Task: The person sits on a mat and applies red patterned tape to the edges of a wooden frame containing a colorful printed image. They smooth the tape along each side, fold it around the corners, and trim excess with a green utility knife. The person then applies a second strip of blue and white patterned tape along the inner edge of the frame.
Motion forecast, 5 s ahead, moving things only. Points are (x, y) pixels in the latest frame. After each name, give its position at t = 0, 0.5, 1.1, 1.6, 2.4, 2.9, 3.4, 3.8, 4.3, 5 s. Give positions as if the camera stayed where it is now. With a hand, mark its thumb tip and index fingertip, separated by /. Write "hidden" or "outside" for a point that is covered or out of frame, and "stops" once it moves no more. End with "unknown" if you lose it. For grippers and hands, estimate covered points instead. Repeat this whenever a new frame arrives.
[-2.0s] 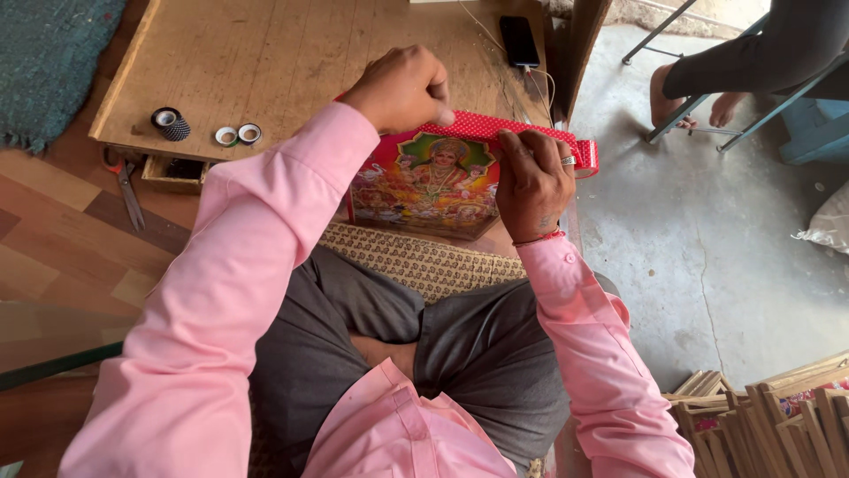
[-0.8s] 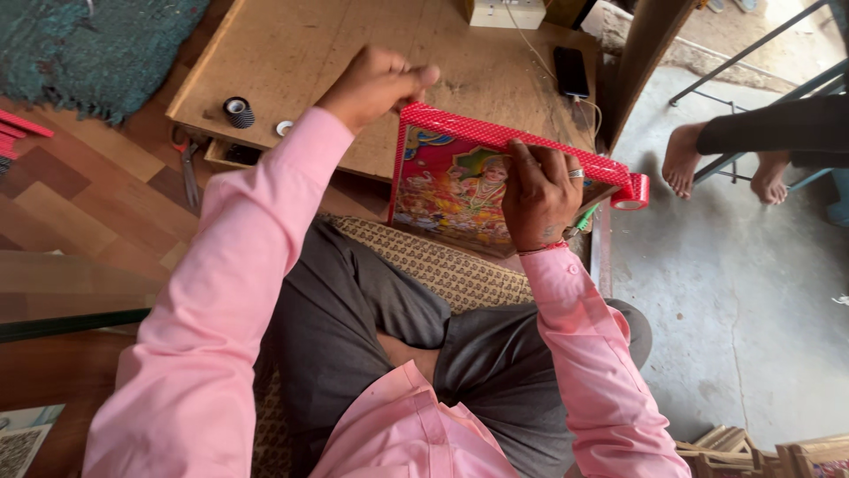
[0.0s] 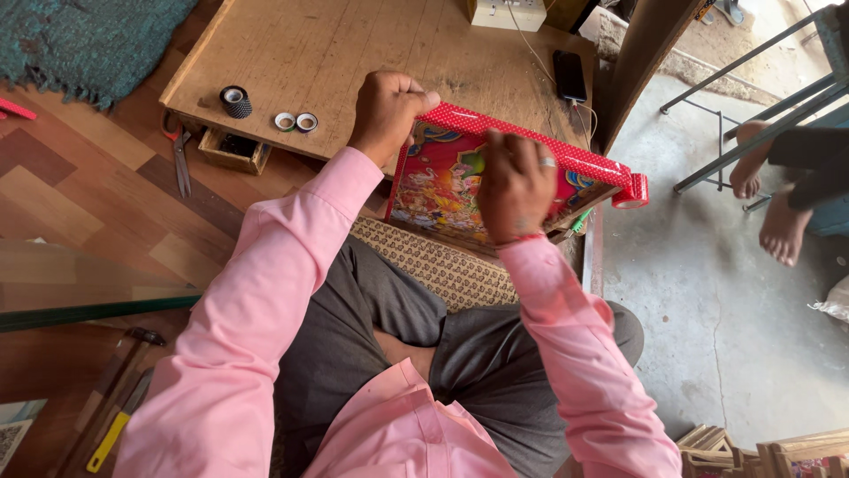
wooden frame with colorful deity picture: (467, 183) (481, 175) (498, 174) (505, 171) (513, 169) (492, 188) (491, 187) (493, 186) (489, 185) (494, 177)
red polka-dot tape roll: (631, 191) (631, 177) (638, 162) (627, 166) (647, 169) (635, 191) (633, 194) (636, 198) (632, 197) (630, 186)
thin small metal blade: hidden hidden hidden hidden (626, 155) (602, 159) (569, 164) (532, 170) (524, 174) hidden
left hand: (432, 98)/(424, 111) (424, 94)/(421, 105) (419, 94)/(415, 103) (422, 96)/(420, 108) (438, 100)/(435, 111) (425, 126)/(424, 138) (424, 136)/(423, 147) (425, 137)/(424, 151) (427, 138)/(426, 152) (427, 124)/(427, 136)
right hand: (488, 145)/(488, 130) (520, 156)/(505, 132) (657, 152)/(657, 149) (557, 185)/(573, 182) (629, 178)/(629, 177) (567, 189)/(572, 169) (543, 196)/(543, 179) (538, 183)/(539, 171) (523, 195)/(525, 194) (519, 227)/(532, 213)

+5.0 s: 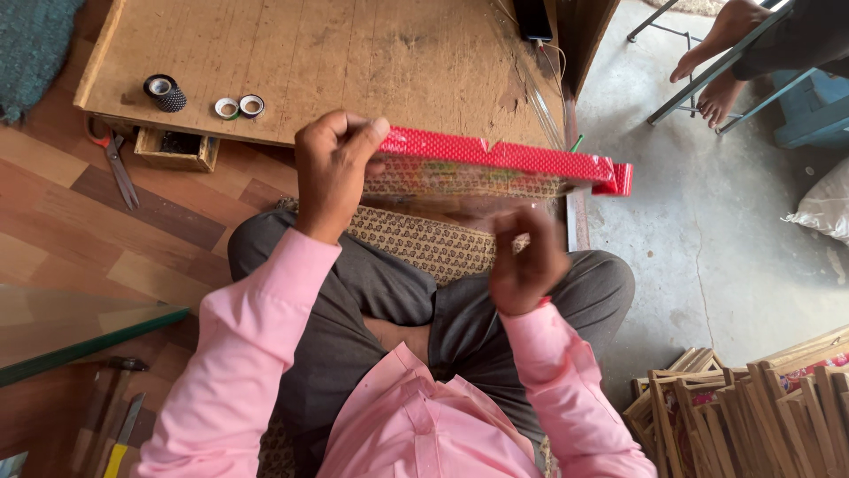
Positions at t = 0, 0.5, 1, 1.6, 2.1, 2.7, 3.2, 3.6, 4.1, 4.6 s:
wooden frame with colorful deity picture: (464, 175) (478, 160) (476, 160) (477, 167) (458, 174) (475, 179) (486, 169) stops
red polka-dot tape roll: (616, 179) (636, 153) (643, 151) (646, 152) (637, 159) (635, 156) (619, 160) (617, 154) hidden hidden
left hand: (382, 120)/(383, 134) (396, 77)/(395, 90) (403, 77)/(396, 84) (407, 89)/(403, 93) (403, 87)/(399, 90) (447, 129)/(449, 92) (541, 126)/(515, 123) (530, 103)/(502, 101) (526, 101)/(503, 95) (497, 131)/(490, 109)
right hand: (496, 226)/(509, 210) (454, 229)/(459, 220) (486, 107)/(496, 115) (490, 100)/(502, 110) (469, 134)/(462, 113) (472, 145)/(485, 84) (597, 121)/(595, 132) (598, 107)/(598, 123) (570, 144)/(573, 120) (541, 145)/(538, 118)

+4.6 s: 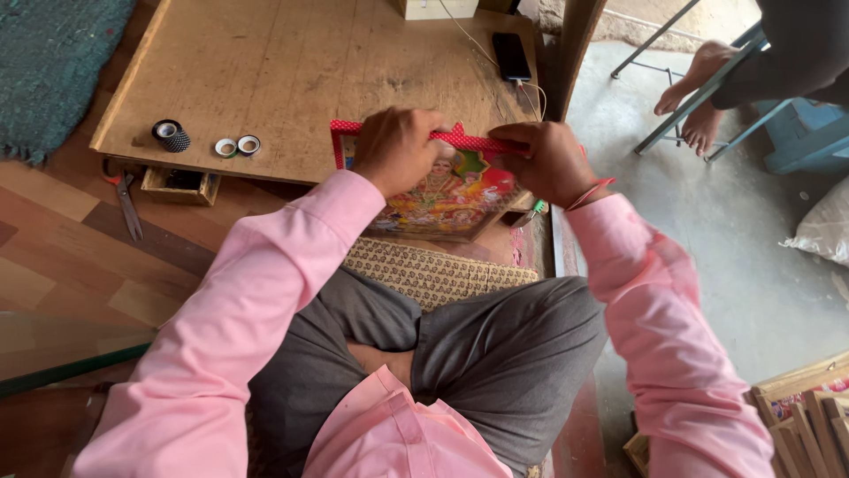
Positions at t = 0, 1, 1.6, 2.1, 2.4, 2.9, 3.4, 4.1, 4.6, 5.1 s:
wooden frame with colorful deity picture: (444, 183) (427, 173) (433, 184) (431, 174) (429, 174) (424, 187) (423, 197) (427, 198) (422, 199) (439, 196)
left hand: (453, 149)/(446, 130) (350, 128)/(336, 112) (452, 151)/(441, 132) (431, 150)/(454, 121) (427, 147)/(456, 123) (446, 131)/(446, 129) (453, 139)/(447, 138) (441, 112)/(440, 117) (433, 158)/(440, 144) (384, 156)/(379, 142)
right hand: (496, 159)/(491, 135) (545, 152)/(542, 130) (420, 219)/(440, 212) (401, 224)/(421, 201) (398, 227)/(420, 195) (415, 198)/(423, 191) (452, 168)/(469, 141) (460, 172)/(453, 149) (455, 168)/(449, 147) (549, 173)/(542, 154)

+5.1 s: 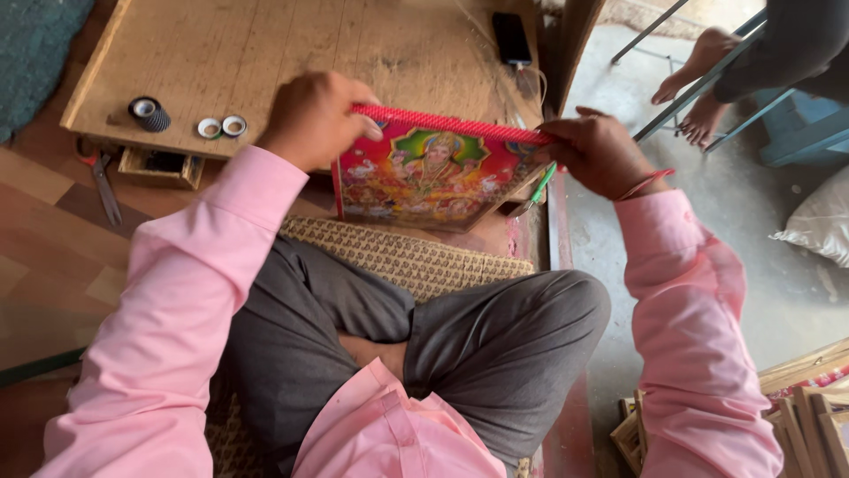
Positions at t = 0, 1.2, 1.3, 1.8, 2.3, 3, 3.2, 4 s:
wooden frame with colorful deity picture: (432, 170) (372, 122) (369, 133) (381, 139) (370, 151) (381, 152) (384, 156) (369, 162)
red polka-dot tape roll: hidden (511, 199) (488, 213) (471, 222) (463, 220) (393, 221) (270, 218) (241, 213)
left hand: (377, 126)/(372, 111) (258, 157)/(268, 164) (265, 158)/(271, 168) (286, 154)/(270, 158) (457, 247)/(459, 226) (405, 234)/(397, 230) (300, 225)/(282, 219) (264, 210)/(256, 190)
right hand: (544, 149)/(539, 130) (508, 135)/(499, 140) (496, 177)/(485, 181) (478, 192)/(471, 194) (476, 188)/(463, 193) (477, 191)/(470, 196) (481, 191)/(474, 198) (472, 214)/(477, 202)

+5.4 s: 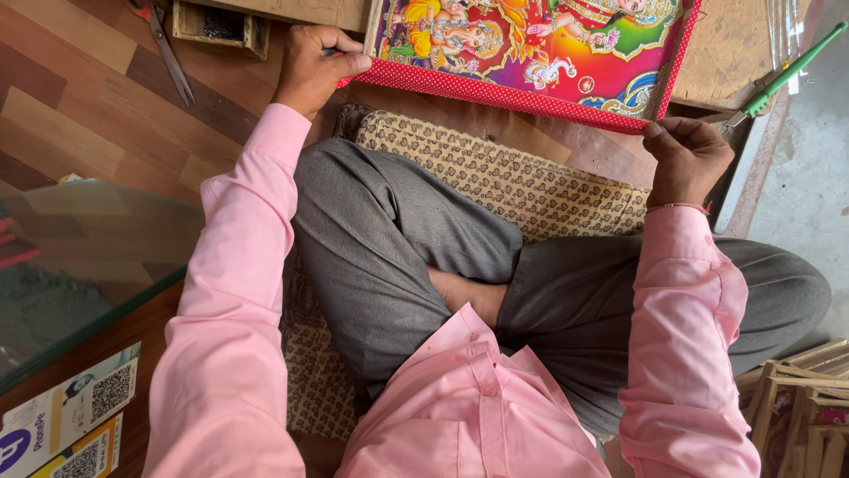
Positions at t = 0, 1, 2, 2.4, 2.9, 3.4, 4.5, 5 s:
wooden frame with colorful deity picture: (520, 42) (521, 42) (513, 38) (508, 26) outside outside (513, 87) (555, 111)
red polka-dot tape roll: (340, 69) (337, 75) (340, 84) (335, 81) (345, 103) (412, 174) hidden (838, 158)
left hand: (368, 62)/(363, 51) (364, 67)/(360, 53) (361, 68)/(360, 63) (360, 62)/(359, 57) (378, 74)/(378, 73) (407, 126)/(398, 111) (515, 124)/(510, 89) (569, 59)/(545, 64)
right hand: (650, 124)/(660, 122) (661, 122)/(669, 118) (421, 136)/(454, 64) (375, 122)/(382, 63) (538, 93)/(533, 78) (608, 88)/(621, 71) (605, 87)/(565, 49) (587, 117)/(594, 70)

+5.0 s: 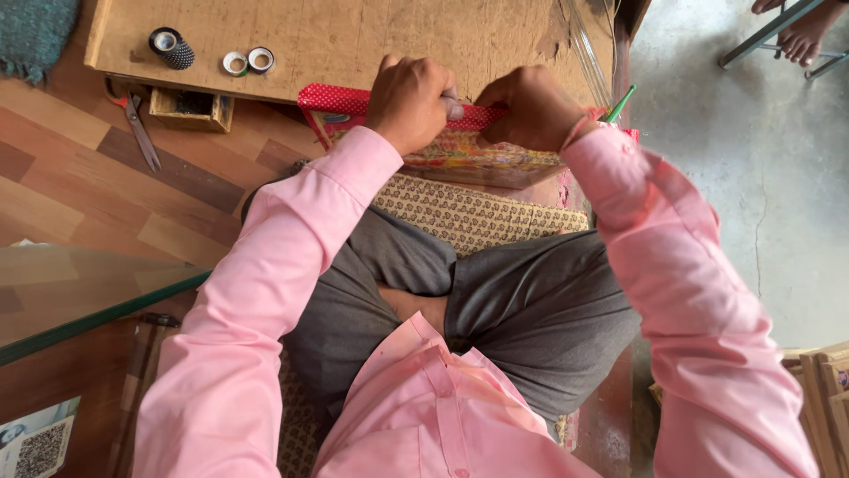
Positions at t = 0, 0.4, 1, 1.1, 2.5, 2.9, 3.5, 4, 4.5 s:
wooden frame with colorful deity picture: (462, 139) (463, 144) (457, 142) (448, 140) (433, 141) (463, 147) (467, 142) (466, 166) (462, 158)
red polka-dot tape roll: (629, 138) (627, 146) (617, 148) (622, 146) (613, 153) (617, 154) (617, 157) (646, 163) (630, 160)
left hand: (462, 105)/(448, 109) (460, 95)/(444, 103) (460, 93)/(441, 91) (458, 90)/(443, 88) (323, 68)/(321, 76) (330, 71)/(326, 78) (313, 76)/(316, 80) (448, 164)/(448, 115) (525, 150)/(520, 111)
right hand: (484, 141)/(481, 112) (496, 108)/(508, 107) (479, 124)/(486, 90) (458, 146)/(461, 108) (435, 141)/(438, 109) (381, 121)/(367, 95) (371, 124)/(373, 109) (529, 135)/(556, 98) (618, 125)/(616, 135)

